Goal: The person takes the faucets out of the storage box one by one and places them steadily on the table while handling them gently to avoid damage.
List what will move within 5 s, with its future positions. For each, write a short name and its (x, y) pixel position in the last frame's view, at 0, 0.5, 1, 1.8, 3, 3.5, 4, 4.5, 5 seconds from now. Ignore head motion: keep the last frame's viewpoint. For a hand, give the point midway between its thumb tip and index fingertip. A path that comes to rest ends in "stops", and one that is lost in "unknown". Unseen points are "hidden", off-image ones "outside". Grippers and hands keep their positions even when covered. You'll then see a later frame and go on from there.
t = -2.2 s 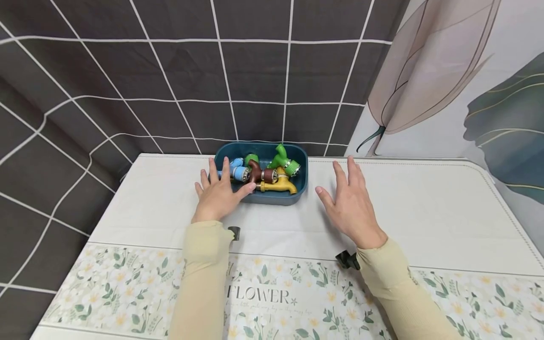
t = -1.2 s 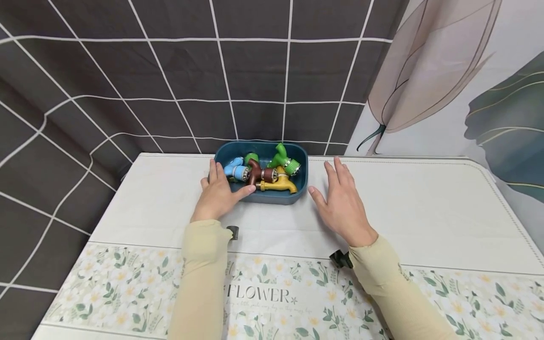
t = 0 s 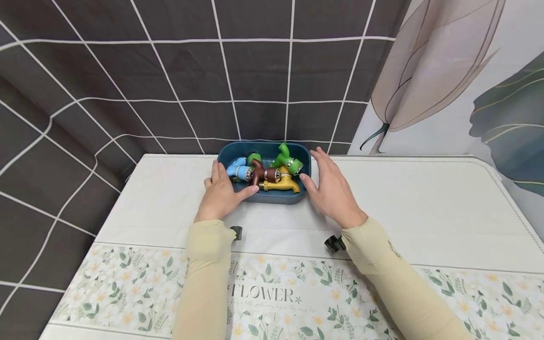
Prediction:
right hand: (311, 163) (303, 160) (300, 160) (296, 159) (293, 164) (294, 164) (296, 163) (298, 162) (300, 159)

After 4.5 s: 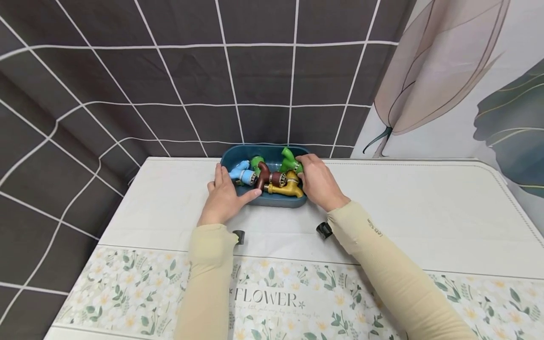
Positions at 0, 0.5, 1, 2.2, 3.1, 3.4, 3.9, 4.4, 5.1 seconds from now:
green faucet with silver ring: (291, 163) (291, 161) (294, 159) (305, 152) (319, 151) (323, 152) (332, 153) (337, 154) (336, 158)
right hand: (301, 165) (303, 162) (305, 161) (317, 156) (332, 157) (337, 158) (345, 158) (352, 157) (353, 161)

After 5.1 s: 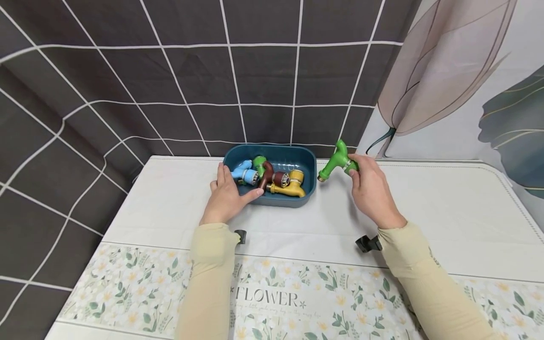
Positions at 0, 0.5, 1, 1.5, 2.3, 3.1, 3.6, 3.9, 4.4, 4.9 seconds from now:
green faucet with silver ring: (339, 159) (335, 166) (333, 172) (333, 173) stops
right hand: (356, 162) (352, 168) (349, 173) (352, 174) (349, 179) stops

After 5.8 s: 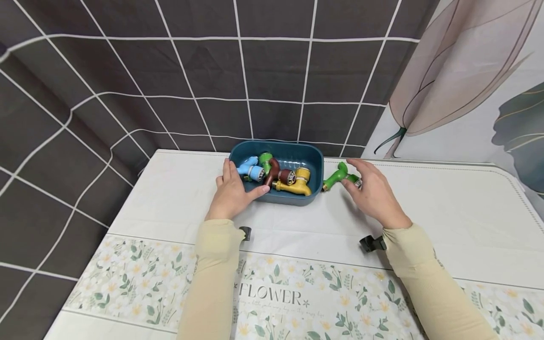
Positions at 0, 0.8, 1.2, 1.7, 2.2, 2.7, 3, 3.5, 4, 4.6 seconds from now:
right hand: (350, 170) (341, 168) (331, 169) (320, 172) (310, 172) (301, 175) (297, 176) (293, 175) (291, 174) (288, 175)

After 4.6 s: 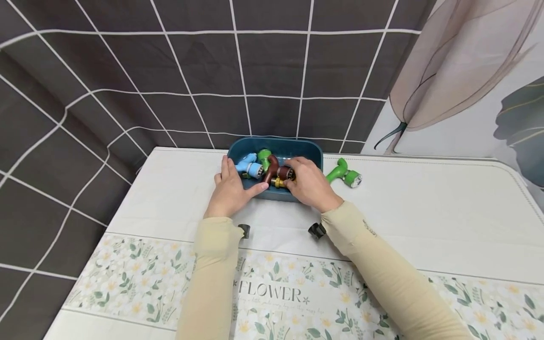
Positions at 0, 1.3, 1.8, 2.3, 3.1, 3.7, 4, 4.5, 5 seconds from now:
brown faucet: (276, 170) (276, 170) (278, 166) (278, 164) (279, 163) (279, 164) (282, 163) (285, 163) (292, 161)
right hand: (287, 173) (284, 172) (286, 168) (287, 167) (289, 167) (291, 166) (294, 165) (298, 166) (306, 165)

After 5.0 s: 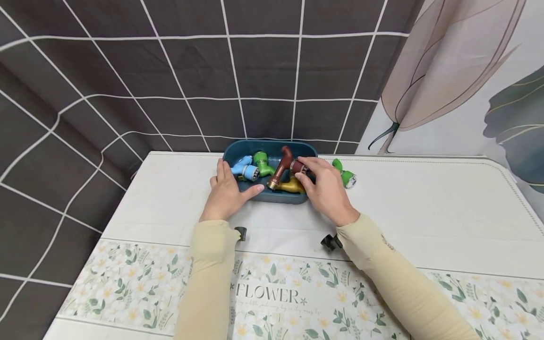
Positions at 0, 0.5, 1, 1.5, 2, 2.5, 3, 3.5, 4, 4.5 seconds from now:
brown faucet: (286, 162) (294, 163) (302, 164) (310, 165) (319, 167) (328, 163) (338, 162) (348, 167) (356, 168) (368, 168)
right hand: (300, 166) (308, 166) (316, 168) (326, 170) (335, 172) (345, 168) (356, 168) (367, 172) (377, 172) (389, 169)

